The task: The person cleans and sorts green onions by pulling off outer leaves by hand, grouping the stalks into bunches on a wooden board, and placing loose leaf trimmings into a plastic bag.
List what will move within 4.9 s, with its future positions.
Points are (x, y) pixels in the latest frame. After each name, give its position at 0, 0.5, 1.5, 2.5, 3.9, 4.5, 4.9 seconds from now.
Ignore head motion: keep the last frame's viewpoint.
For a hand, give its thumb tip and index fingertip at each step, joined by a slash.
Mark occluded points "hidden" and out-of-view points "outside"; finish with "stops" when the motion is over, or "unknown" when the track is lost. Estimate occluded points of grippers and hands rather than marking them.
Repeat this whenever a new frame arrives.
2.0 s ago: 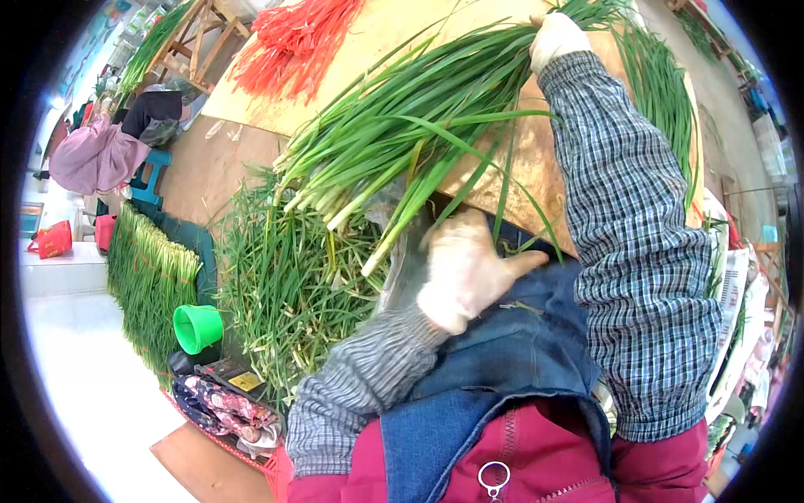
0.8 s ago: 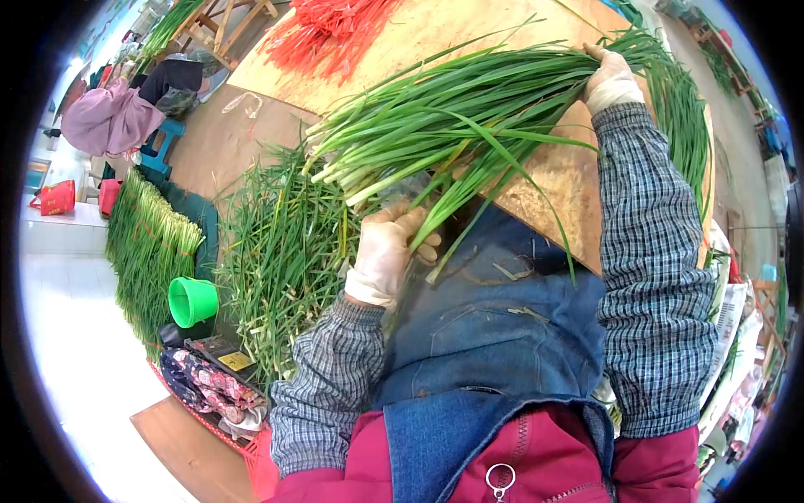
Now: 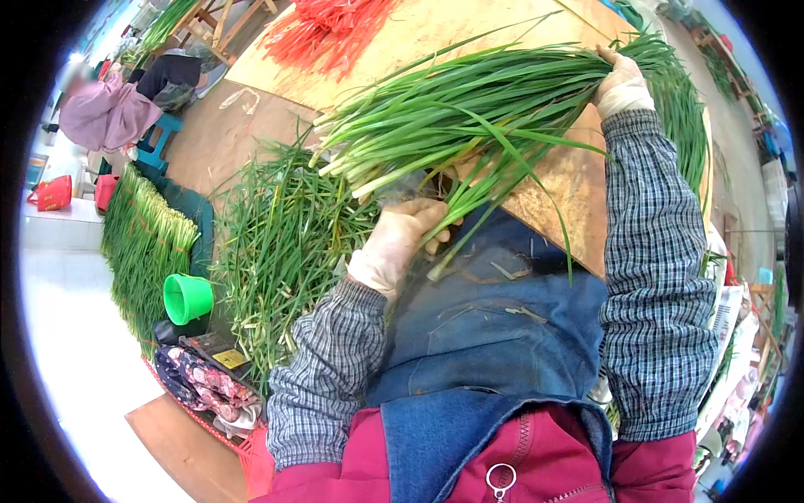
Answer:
large bunch of green onions: (471, 111) (465, 109) (478, 98) (460, 104) (475, 125) stops
left hand: (441, 208)/(449, 216) (284, 308)/(280, 307) (478, 177)/(433, 189) (288, 286)/(280, 281) (376, 237)/(382, 232) (419, 204)/(422, 198) (325, 252)/(335, 247)
right hand: (599, 39)/(593, 46) (590, 38)/(580, 42) (596, 19)/(590, 25) (570, 33)/(566, 32) (581, 30)/(576, 44) (567, 45)/(578, 48) (570, 50)/(574, 43)

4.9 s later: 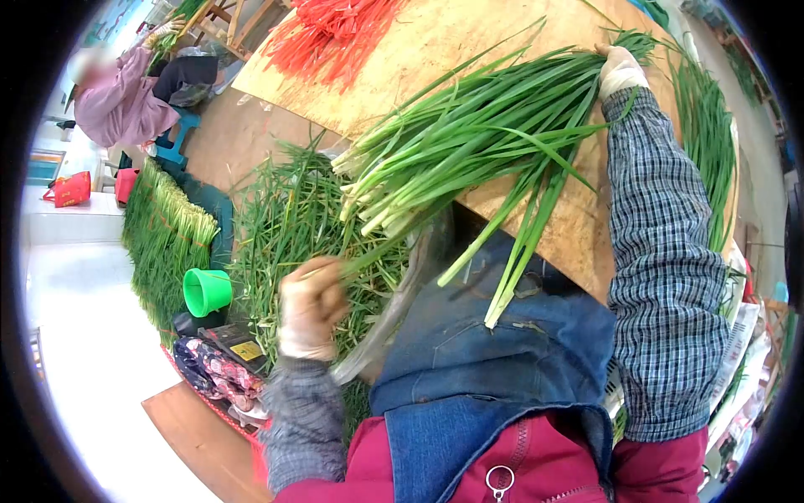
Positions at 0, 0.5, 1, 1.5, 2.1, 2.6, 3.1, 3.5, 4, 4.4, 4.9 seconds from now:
large bunch of green onions: (487, 128) (492, 127) (496, 135) (494, 133) (500, 135) (495, 141) (509, 140) (504, 142) (521, 153) (514, 165) (524, 173)
left hand: (334, 266)/(344, 260) (397, 238)/(398, 215) (347, 292)/(350, 293) (432, 241)/(441, 229) (405, 198)/(397, 195) (351, 283)/(355, 245) (411, 206)/(394, 184) (388, 227)/(381, 213) (390, 200)/(378, 182) (279, 266)/(280, 261) (407, 262)/(402, 244)
right hand: (592, 52)/(596, 44) (598, 41)/(594, 54) (593, 57)/(589, 45) (592, 46)/(597, 48) (596, 53)/(595, 51) (595, 42)/(592, 49) (594, 49)/(592, 48) (597, 44)/(591, 52) (624, 49)/(620, 57) (653, 51)/(646, 59) (668, 55)/(663, 64)

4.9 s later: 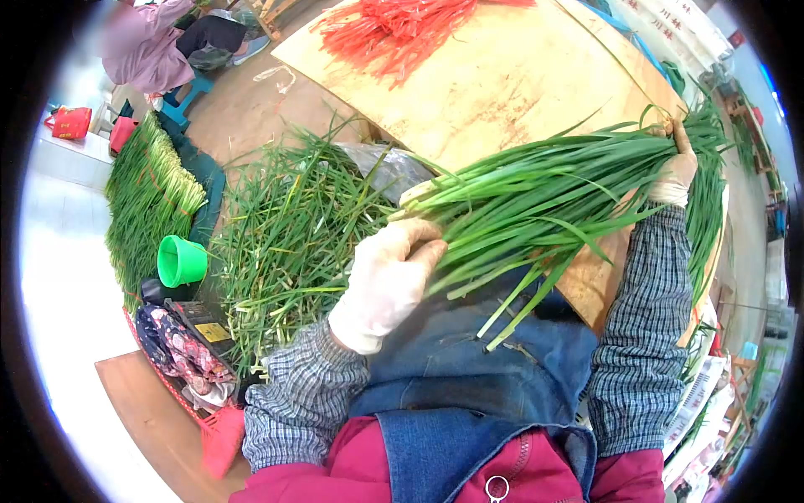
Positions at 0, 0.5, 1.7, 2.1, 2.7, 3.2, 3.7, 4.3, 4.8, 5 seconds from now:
large bunch of green onions: (540, 195) (537, 198) (529, 203) (555, 187) stops
sorted bunch of green onions: hidden hidden hidden (395, 236) (447, 263) (467, 268) (697, 290) (631, 254) (635, 246) (651, 249)
left hand: (438, 249)/(434, 233) (273, 278)/(270, 267) (318, 249)/(331, 247) (346, 268)/(365, 270) (236, 283)/(247, 283) (444, 339)/(449, 325) (436, 267)/(442, 252) (365, 251)/(371, 250) (209, 306)/(210, 306) (296, 280)/(299, 266)
right hand: (676, 119)/(671, 126) (673, 127)/(666, 132) (666, 123)/(659, 125) (701, 67)/(681, 59) (424, 315)/(420, 306) (459, 303)/(444, 299) (678, 320)/(660, 292) (611, 296)/(594, 285) (614, 284)/(592, 271) (623, 295)/(603, 283)

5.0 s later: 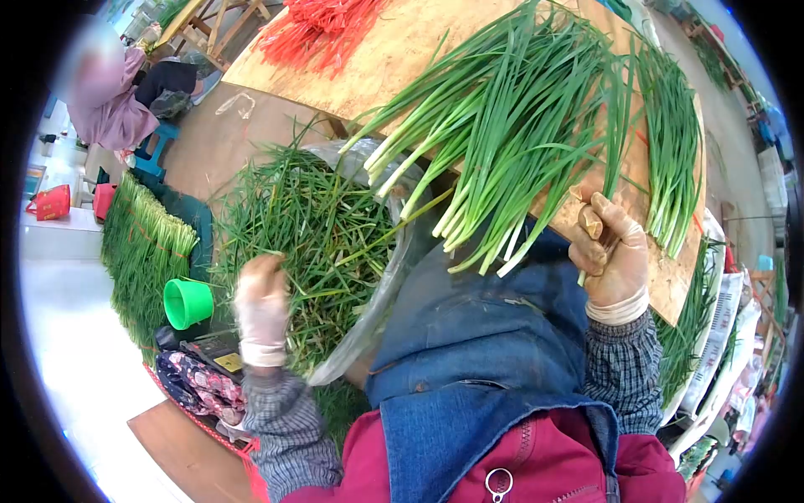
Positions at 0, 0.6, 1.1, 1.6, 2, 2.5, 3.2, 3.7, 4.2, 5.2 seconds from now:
sorted bunch of green onions: (616, 145) (568, 182) (579, 186) (608, 196) (591, 200) (586, 200) (582, 206) (576, 200) (580, 184) (571, 182)
left hand: (283, 272)/(282, 258) (517, 248)/(505, 227) (520, 242)/(515, 230) (513, 246)/(515, 238) (497, 287)/(495, 269) (541, 290)/(539, 283) (490, 270)/(491, 270) (472, 303)/(456, 280) (534, 261)/(525, 236) (522, 257)/(521, 259)
right hand: (602, 199)/(577, 193) (540, 224)/(537, 221) (561, 233)/(555, 222) (596, 242)/(582, 229) (555, 244)/(547, 251) (557, 260)/(551, 257) (549, 262)/(545, 265) (553, 242)/(531, 252) (561, 219)/(547, 233) (528, 237)/(518, 240)

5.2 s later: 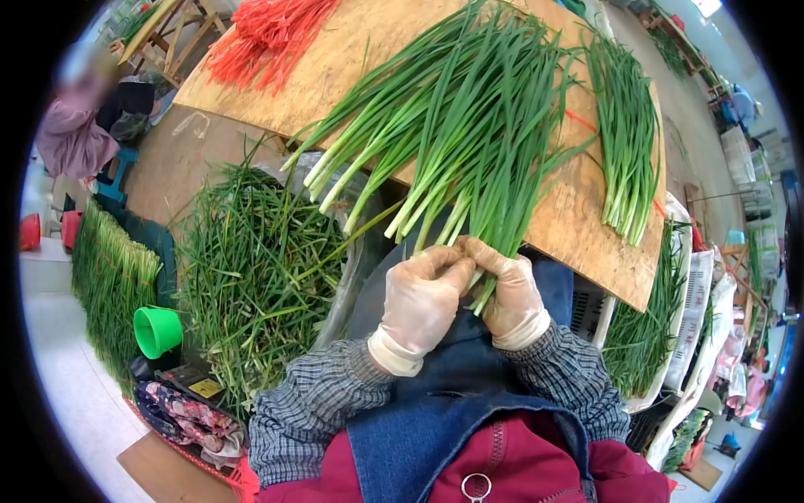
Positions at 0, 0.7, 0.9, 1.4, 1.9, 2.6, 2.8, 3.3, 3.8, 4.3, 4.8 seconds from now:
sorted bunch of green onions: (515, 182) (529, 182) (542, 173) (515, 182) (524, 185) (507, 184) (507, 184) (509, 178) (507, 167) (497, 169) (489, 162)
left hand: (469, 264)/(468, 265) (341, 284)/(340, 287) (454, 260)/(433, 259) (469, 296)/(478, 265) (410, 209)/(411, 198) (450, 246)/(448, 249) (434, 264)/(432, 257) (365, 266)/(359, 256) (459, 314)/(460, 281) (432, 272)/(443, 275) (436, 246)/(436, 254)
right hand: (473, 243)/(464, 246) (506, 232)/(486, 234) (526, 233)/(501, 234) (487, 245)/(476, 244) (518, 252)/(491, 243) (465, 239)/(459, 245) (467, 232)/(458, 238) (488, 228)/(466, 225) (474, 242)/(461, 231) (455, 232)/(446, 221) (444, 241)/(440, 238)

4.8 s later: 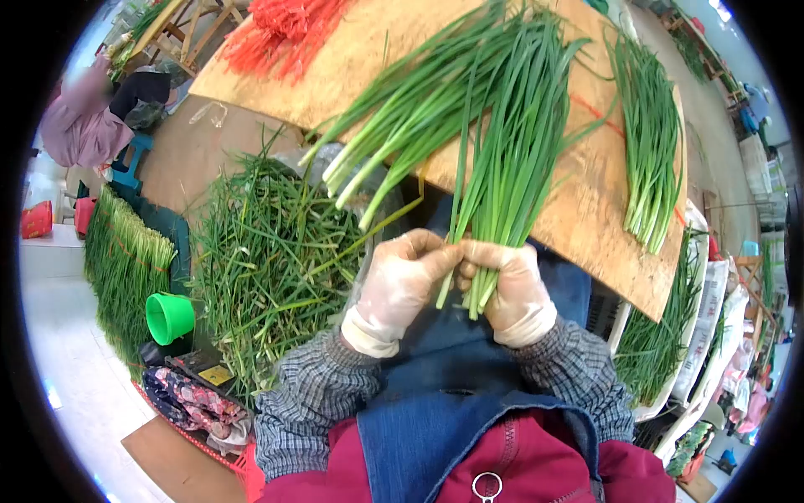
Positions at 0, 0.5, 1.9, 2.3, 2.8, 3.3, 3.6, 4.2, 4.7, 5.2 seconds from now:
sorted bunch of green onions: (515, 163) (527, 147) (537, 149) (534, 145) (525, 149) (532, 143) (516, 145) (509, 138) (517, 136) (536, 138)
left hand: (459, 248)/(458, 256) (449, 257)/(446, 265) (395, 262)/(402, 257) (446, 252)/(449, 249) (250, 346)/(242, 343) (425, 247)/(430, 217) (431, 294)/(432, 277) (419, 305)/(421, 269) (374, 185)/(357, 176) (471, 276)/(464, 267)
right hand: (467, 243)/(463, 239) (479, 240)/(469, 224) (497, 239)/(492, 240) (501, 243)/(484, 230) (496, 248)/(471, 225) (482, 228)/(470, 222) (464, 247)/(453, 230) (466, 239)/(457, 232) (494, 246)/(480, 230) (488, 231)/(484, 218)

